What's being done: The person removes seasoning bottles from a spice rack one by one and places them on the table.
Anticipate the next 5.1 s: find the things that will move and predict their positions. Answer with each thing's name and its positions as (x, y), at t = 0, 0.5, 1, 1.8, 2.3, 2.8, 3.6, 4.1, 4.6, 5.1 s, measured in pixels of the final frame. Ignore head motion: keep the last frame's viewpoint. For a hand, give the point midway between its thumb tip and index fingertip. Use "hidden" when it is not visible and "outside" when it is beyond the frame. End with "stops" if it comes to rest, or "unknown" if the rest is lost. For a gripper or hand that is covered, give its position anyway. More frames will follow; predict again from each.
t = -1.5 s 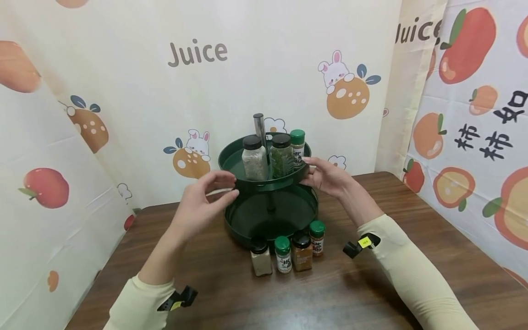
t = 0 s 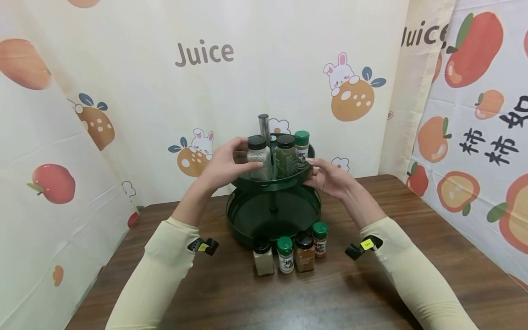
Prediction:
large black-lidded jar of white seasoning: (258, 159) (259, 159) (259, 159) (261, 159) (259, 154) (266, 147) (290, 182) (299, 215) (313, 237) (324, 255)
left hand: (257, 154) (262, 155) (263, 157) (264, 157) (263, 148) (271, 140) (298, 176) (308, 211) (321, 235) (332, 253)

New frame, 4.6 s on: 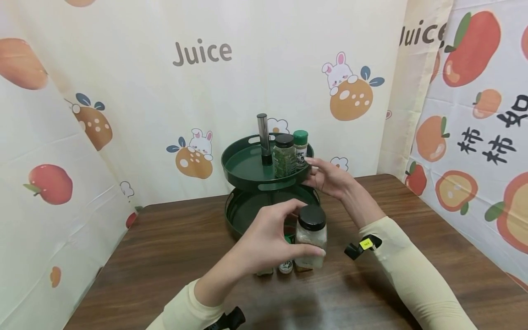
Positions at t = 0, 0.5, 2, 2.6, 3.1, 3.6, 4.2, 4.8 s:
large black-lidded jar of white seasoning: (311, 237) (323, 254) (334, 276) stops
left hand: (320, 235) (331, 253) (341, 277) stops

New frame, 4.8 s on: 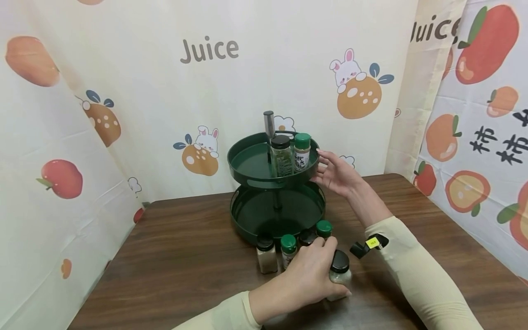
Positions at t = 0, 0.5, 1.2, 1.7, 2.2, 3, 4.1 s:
left hand: (345, 276) (345, 276) (345, 269) (342, 260) (323, 232) (273, 170) (283, 150)

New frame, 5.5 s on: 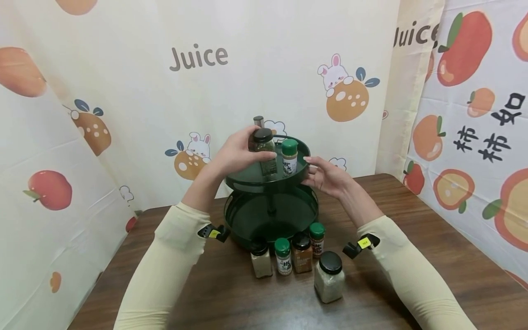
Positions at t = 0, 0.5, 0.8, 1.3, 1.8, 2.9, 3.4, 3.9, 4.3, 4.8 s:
black-lidded jar of green herbs: (266, 153) (266, 148) (270, 152) (279, 176) (287, 208) (297, 252) (299, 268) (302, 278) stops
left hand: (271, 145) (272, 140) (277, 144) (288, 168) (296, 205) (307, 251) (309, 268) (313, 280) stops

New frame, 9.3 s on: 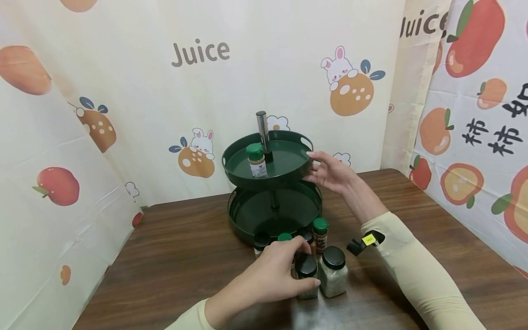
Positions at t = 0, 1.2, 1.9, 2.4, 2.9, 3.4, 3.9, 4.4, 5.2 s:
left hand: (316, 270) (272, 217) (249, 175) (247, 160) (252, 154) (258, 151) (262, 153) (263, 153) (264, 148)

